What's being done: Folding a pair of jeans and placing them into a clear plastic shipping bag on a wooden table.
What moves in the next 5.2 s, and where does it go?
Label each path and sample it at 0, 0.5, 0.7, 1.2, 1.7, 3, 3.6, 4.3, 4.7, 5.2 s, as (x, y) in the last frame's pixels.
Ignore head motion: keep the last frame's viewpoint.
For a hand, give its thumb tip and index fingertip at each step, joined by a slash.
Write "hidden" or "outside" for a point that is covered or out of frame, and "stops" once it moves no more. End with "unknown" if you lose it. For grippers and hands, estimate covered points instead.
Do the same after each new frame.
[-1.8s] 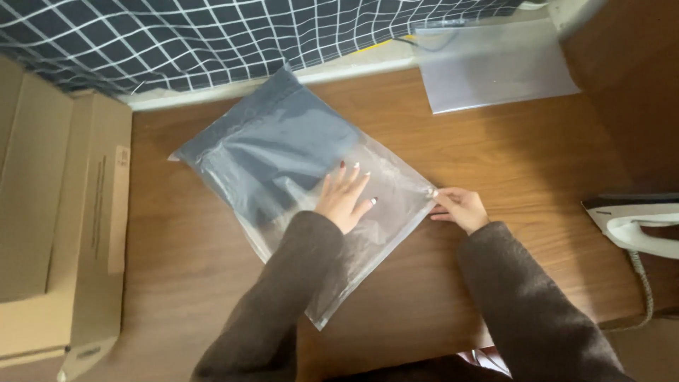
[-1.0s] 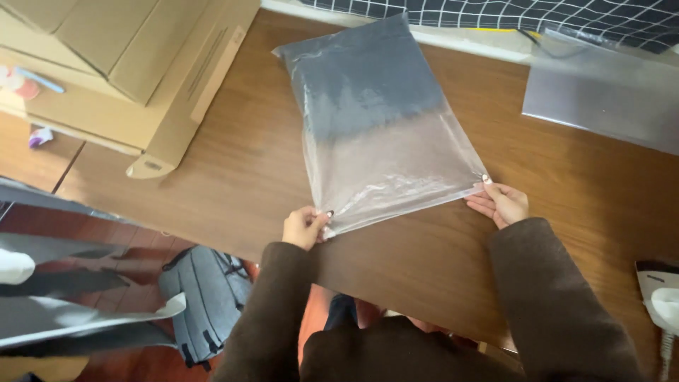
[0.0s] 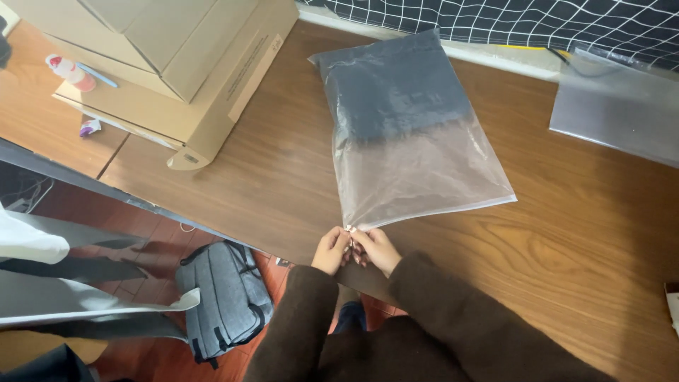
clear plastic bag with folded dark jeans: (403, 125) (404, 123) (402, 124) (395, 129) (392, 130) (400, 133) (420, 140) (444, 140) (449, 139) (443, 142)
left hand: (347, 232)/(350, 242) (344, 231)/(347, 240) (336, 231)/(338, 238) (319, 234)/(322, 237) (307, 231)/(310, 234) (362, 243)/(362, 245) (398, 246)/(398, 253) (358, 128)/(347, 129) (367, 126)/(346, 130) (398, 191)/(387, 208)
right hand: (349, 229)/(353, 244) (368, 223)/(372, 236) (388, 220)/(390, 232) (445, 214)/(447, 227) (483, 213)/(485, 225) (486, 214)/(478, 220) (473, 225)/(467, 227) (584, 233)/(540, 235) (527, 236)/(489, 229) (519, 169)/(510, 182)

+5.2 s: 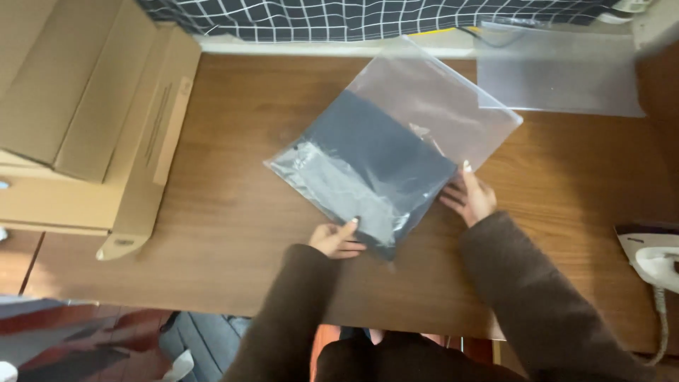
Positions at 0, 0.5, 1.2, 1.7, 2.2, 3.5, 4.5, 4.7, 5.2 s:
clear plastic bag with folded dark jeans: (387, 154) (387, 152) (375, 150) (373, 147) (370, 144) (372, 146) (375, 147) (372, 147) (406, 148)
left hand: (357, 219)/(352, 233) (316, 174)/(319, 183) (311, 98)/(304, 114) (311, 93)/(309, 103) (268, 92)/(267, 98) (243, 118)/(243, 143) (309, 198)/(286, 142) (309, 184)/(286, 141) (351, 160)/(339, 136)
right hand: (465, 163)/(462, 173) (453, 131)/(454, 135) (446, 104)/(450, 120) (454, 96)/(451, 111) (489, 95)/(483, 107) (485, 92)/(487, 105) (444, 176)/(446, 135) (421, 178)/(435, 143) (480, 148)/(485, 129)

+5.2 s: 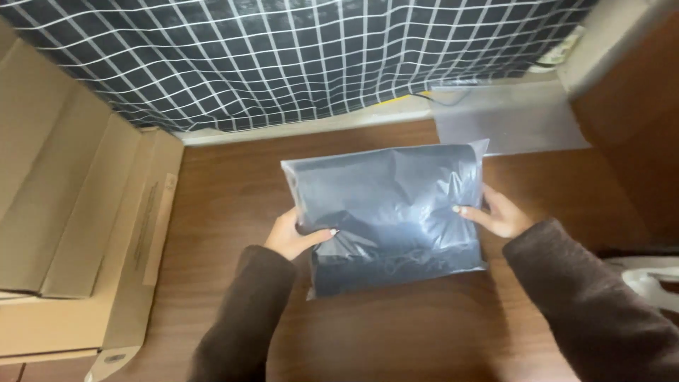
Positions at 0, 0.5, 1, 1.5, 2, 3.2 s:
clear plastic bag with folded dark jeans: (388, 215) (476, 240) (476, 236) (473, 237) (470, 234) (506, 225)
left hand: (338, 237)/(324, 214) (429, 229)/(413, 228) (414, 240)/(397, 240) (428, 263)/(402, 253) (418, 255)/(394, 248) (500, 264)/(497, 232)
right hand: (455, 206)/(456, 186) (531, 214)/(540, 225) (552, 218)/(570, 222) (554, 236)/(553, 240) (549, 240)/(550, 242) (531, 257)/(539, 228)

